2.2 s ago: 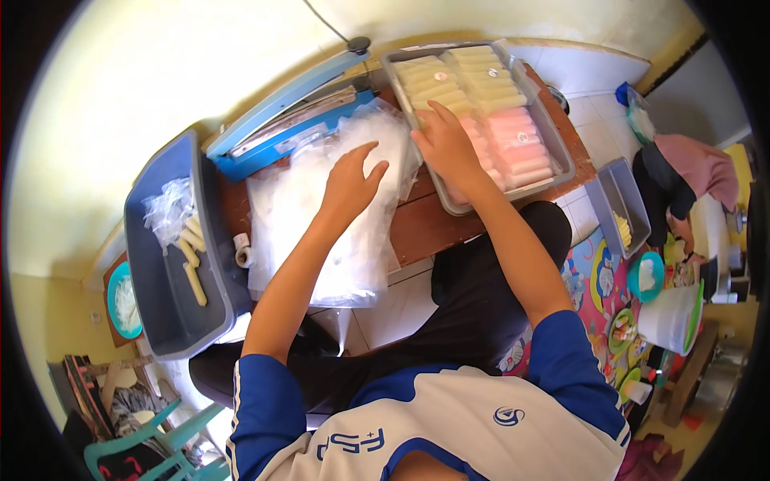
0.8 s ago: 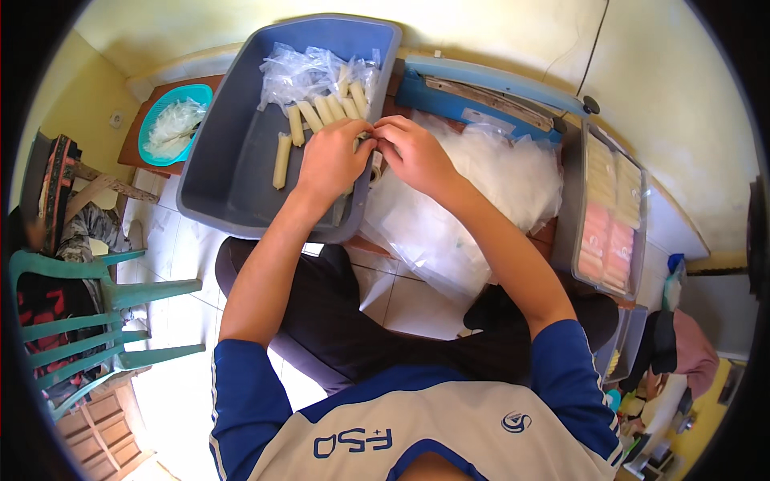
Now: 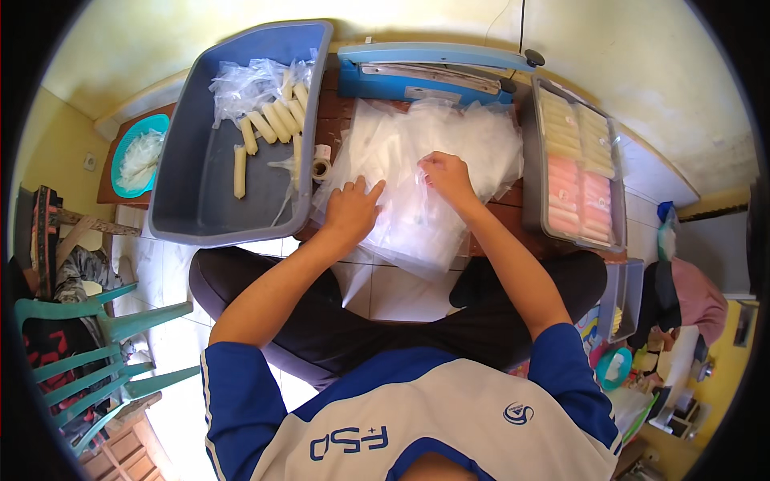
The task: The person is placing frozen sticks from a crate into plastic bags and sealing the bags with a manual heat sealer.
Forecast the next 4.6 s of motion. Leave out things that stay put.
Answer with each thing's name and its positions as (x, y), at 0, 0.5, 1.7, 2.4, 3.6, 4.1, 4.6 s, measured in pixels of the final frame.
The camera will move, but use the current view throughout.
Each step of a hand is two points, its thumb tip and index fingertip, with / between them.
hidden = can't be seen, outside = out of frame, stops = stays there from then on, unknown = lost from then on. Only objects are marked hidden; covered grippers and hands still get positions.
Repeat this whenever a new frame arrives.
clear plastic bag with round sticker: (411, 183) (412, 181) (414, 173) (419, 171) (427, 160) (426, 181) (420, 193)
left hand: (377, 210)/(382, 183) (387, 203)/(404, 175) (375, 170)/(368, 152) (384, 169)/(388, 168) (370, 158)/(370, 145) (387, 180)/(388, 168) (369, 180)/(377, 171)
right hand: (423, 164)/(421, 165) (433, 169)/(437, 159) (447, 145)/(450, 134) (425, 220)/(412, 219) (486, 135)/(484, 139) (478, 170)/(484, 159) (465, 183)/(459, 165)

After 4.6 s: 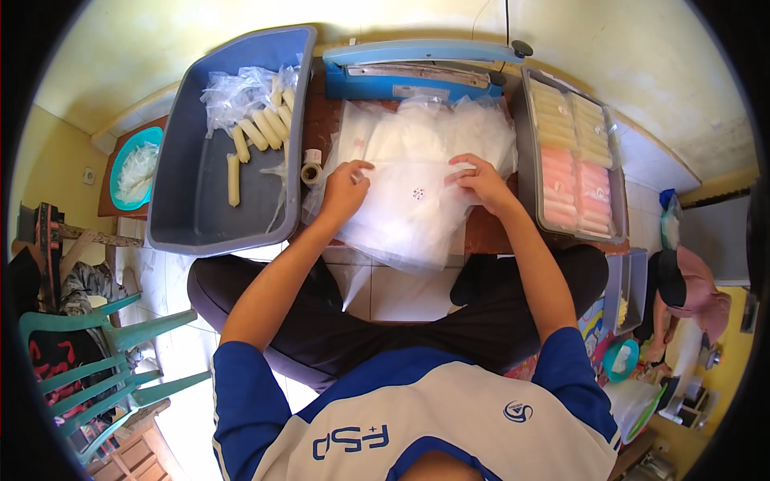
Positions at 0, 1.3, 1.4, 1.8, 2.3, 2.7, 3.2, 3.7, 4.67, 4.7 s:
clear plastic bag with round sticker: (414, 192) (408, 172) stops
left hand: (361, 182)/(369, 172) (394, 215)/(401, 188) (396, 216)/(402, 189) (399, 208)/(403, 186) (258, 174)/(255, 165) (229, 174)/(232, 168) (231, 192)/(237, 184) (233, 186)/(243, 170) (249, 194)/(256, 169) (250, 192)/(258, 167)
right hand: (458, 180)/(453, 163) (440, 160)/(446, 136) (429, 168)/(431, 144) (425, 168)/(427, 150) (286, 170)/(279, 162) (243, 173)/(236, 174) (257, 191)/(246, 192) (251, 185)/(249, 177) (253, 183)/(256, 170) (252, 181)/(257, 169)

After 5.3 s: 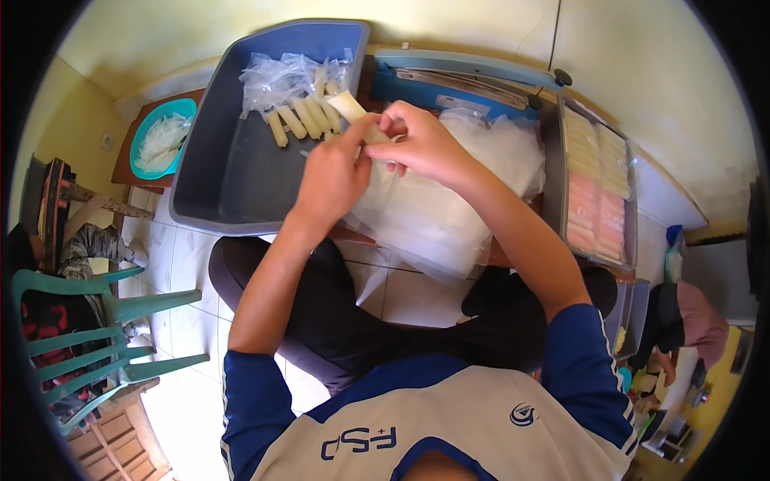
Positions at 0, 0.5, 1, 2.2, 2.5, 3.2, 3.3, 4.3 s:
pale yellow frozen stick: (361, 120) (471, 172) (481, 166) (465, 208) (471, 213) (472, 217) (476, 212) (435, 202)
left hand: (367, 152)/(376, 115) (417, 219)/(424, 202) (415, 219)/(421, 211) (425, 197)/(425, 192) (427, 198)/(426, 193) (426, 188)/(424, 185) (426, 188)/(424, 185) (433, 207)/(436, 201)
right hand: (370, 151)/(385, 134) (471, 188)/(477, 184) (482, 182)/(487, 181) (477, 230)/(480, 225) (481, 235)/(482, 232) (484, 239)/(483, 234) (488, 235)/(487, 230) (433, 224)/(435, 213)

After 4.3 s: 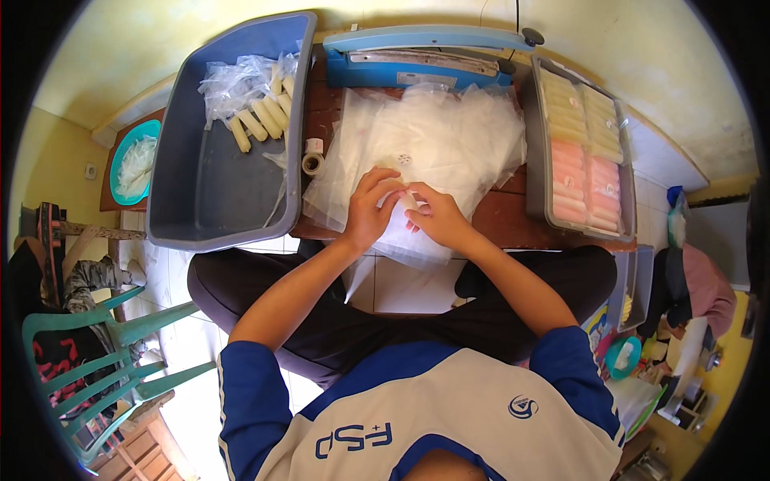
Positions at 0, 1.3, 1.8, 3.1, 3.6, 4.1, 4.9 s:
clear plastic bag with round sticker: (405, 161) (413, 157) (409, 155) (404, 144) (414, 137) (410, 144) (403, 141)
pale yellow frozen stick: (399, 189) (381, 160) (370, 147) (361, 130) (371, 129) (368, 141) (365, 137)
left hand: (401, 193)/(403, 187) (384, 185)/(378, 170) (377, 179)/(377, 174) (359, 166)/(354, 147) (371, 167)/(369, 154) (368, 186)/(363, 183) (264, 156)/(259, 158)
right hand: (404, 211)/(406, 198) (391, 191)/(386, 146) (384, 178)/(375, 142) (386, 157)/(382, 136) (459, 169)/(454, 160) (463, 182)/(454, 172) (301, 150)/(299, 147)

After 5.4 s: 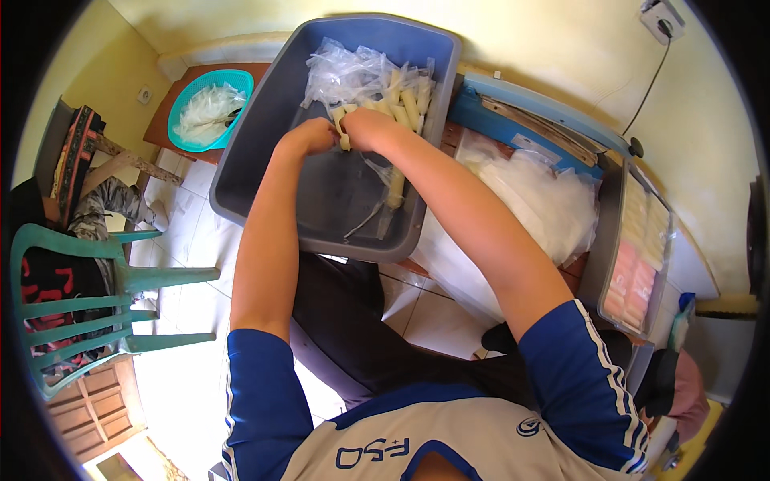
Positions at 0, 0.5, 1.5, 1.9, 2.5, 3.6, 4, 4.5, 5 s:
clear plastic bag with round sticker: (500, 190) (500, 190) (500, 190) (500, 190) (492, 210) (496, 206) stops
pale yellow frozen stick: (342, 129) (339, 126) (524, 221) (528, 229) (535, 239) (484, 208) (482, 205) (474, 187) (472, 181)
left hand: (328, 140)/(336, 136) (332, 153)/(335, 150) (470, 252)/(480, 241) (447, 240)/(460, 239) (452, 234)/(454, 232) (474, 228)/(468, 224) stops
right hand: (351, 139)/(349, 136) (348, 149)/(346, 147) (534, 237)/(533, 230) unknown

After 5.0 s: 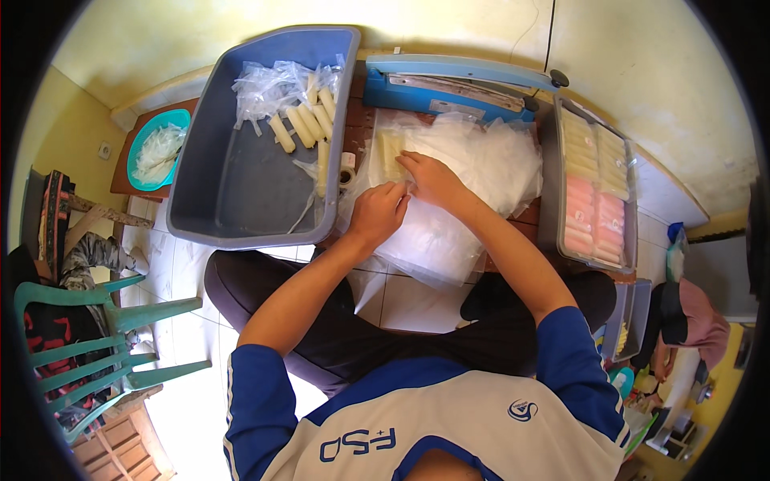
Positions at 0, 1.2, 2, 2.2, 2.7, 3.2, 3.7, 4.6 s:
pale yellow frozen stick: (282, 133) (282, 133) (282, 130) (279, 130) (294, 119) (413, 161) (443, 204) (421, 194)
left hand: (407, 199)/(402, 197) (364, 191)/(361, 187) (276, 155)/(277, 157) (278, 153)/(277, 154) (294, 132)/(296, 113) (413, 182)/(423, 147) (405, 206)/(403, 198) (404, 190)/(399, 187)
right hand: (409, 184)/(401, 159) (386, 188)/(376, 171) (298, 160)/(291, 159) (292, 154)/(289, 153) (295, 123)/(292, 121) (433, 182)/(432, 161) (460, 218)/(459, 202) (425, 214)/(428, 202)

